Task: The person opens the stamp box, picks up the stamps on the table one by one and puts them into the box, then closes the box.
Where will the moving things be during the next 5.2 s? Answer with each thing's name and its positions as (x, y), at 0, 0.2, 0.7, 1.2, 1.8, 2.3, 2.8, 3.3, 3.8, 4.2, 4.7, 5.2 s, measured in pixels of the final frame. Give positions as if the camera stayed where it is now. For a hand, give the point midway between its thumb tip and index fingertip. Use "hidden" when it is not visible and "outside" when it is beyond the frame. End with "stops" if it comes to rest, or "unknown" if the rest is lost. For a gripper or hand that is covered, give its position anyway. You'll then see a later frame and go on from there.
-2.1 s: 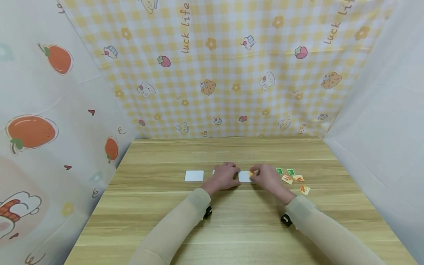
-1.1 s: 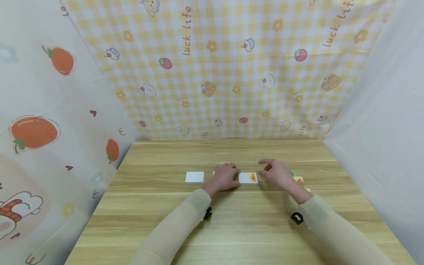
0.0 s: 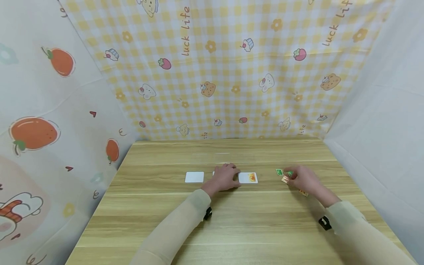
yellow and orange stamp: (286, 180) (286, 179) (286, 179) (284, 181) (278, 180) (272, 178) (261, 174) (248, 175) (244, 176) stops
right hand: (284, 177) (283, 178) (284, 180) (281, 181) (276, 179) (270, 177) (259, 172) (245, 173) (242, 176) stops

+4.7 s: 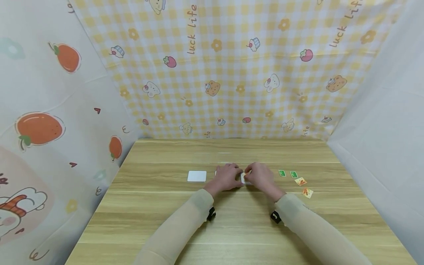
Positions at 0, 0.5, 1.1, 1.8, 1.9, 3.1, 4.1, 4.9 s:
small green stamp: (282, 173) (282, 173) (282, 173) (282, 173) (282, 173) (280, 172) (276, 173) (264, 167)
left hand: (242, 179) (242, 179) (242, 179) (241, 179) (240, 177) (219, 177) stops
right hand: (243, 175) (243, 176) (244, 171) (266, 160) (270, 161) (278, 172) (276, 172) (264, 167)

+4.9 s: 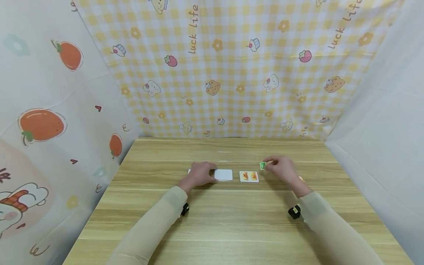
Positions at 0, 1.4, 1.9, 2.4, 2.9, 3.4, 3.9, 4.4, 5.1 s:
small green stamp: (263, 166) (230, 173) stops
right hand: (263, 166) (228, 173) (227, 174) (226, 174) (226, 172) (230, 170) (239, 165) (260, 161) (282, 164)

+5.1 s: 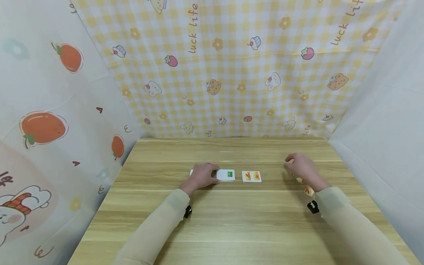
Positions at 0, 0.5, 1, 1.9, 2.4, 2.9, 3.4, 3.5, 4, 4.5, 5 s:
small green stamp: hidden hidden (293, 173) (293, 171) (290, 169) (280, 167) (265, 166) (262, 166) (245, 166) (229, 169) (223, 172)
right hand: (284, 163) (292, 170) (292, 172) (292, 173) (289, 167) (280, 164) (264, 164) (261, 164) (244, 164) (227, 167) (221, 170)

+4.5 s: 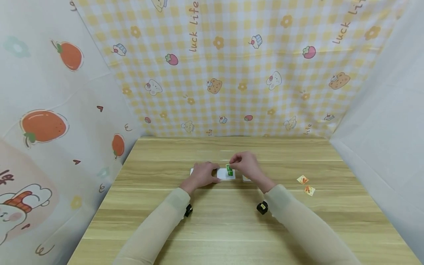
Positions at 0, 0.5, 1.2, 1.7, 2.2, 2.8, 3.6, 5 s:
left hand: (219, 176) (219, 177) (219, 177) (219, 176) (219, 177) (219, 176) (214, 173) (194, 175)
right hand: (228, 166) (222, 169) (222, 171) (221, 171) (223, 165) (230, 162) (258, 159) (302, 177)

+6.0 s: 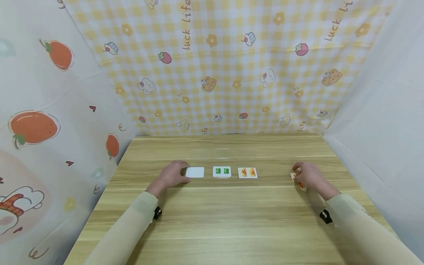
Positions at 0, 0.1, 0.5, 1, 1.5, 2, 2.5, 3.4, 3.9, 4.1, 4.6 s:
yellow and orange stamp: (294, 176) (293, 175) (291, 174) (291, 173) (288, 172) (280, 169) (264, 166) (235, 164) (217, 162) (210, 162) (200, 166)
right hand: (293, 176) (292, 176) (289, 176) (288, 172) (286, 171) (278, 168) (262, 164) (233, 163) (214, 162) (207, 161) (197, 165)

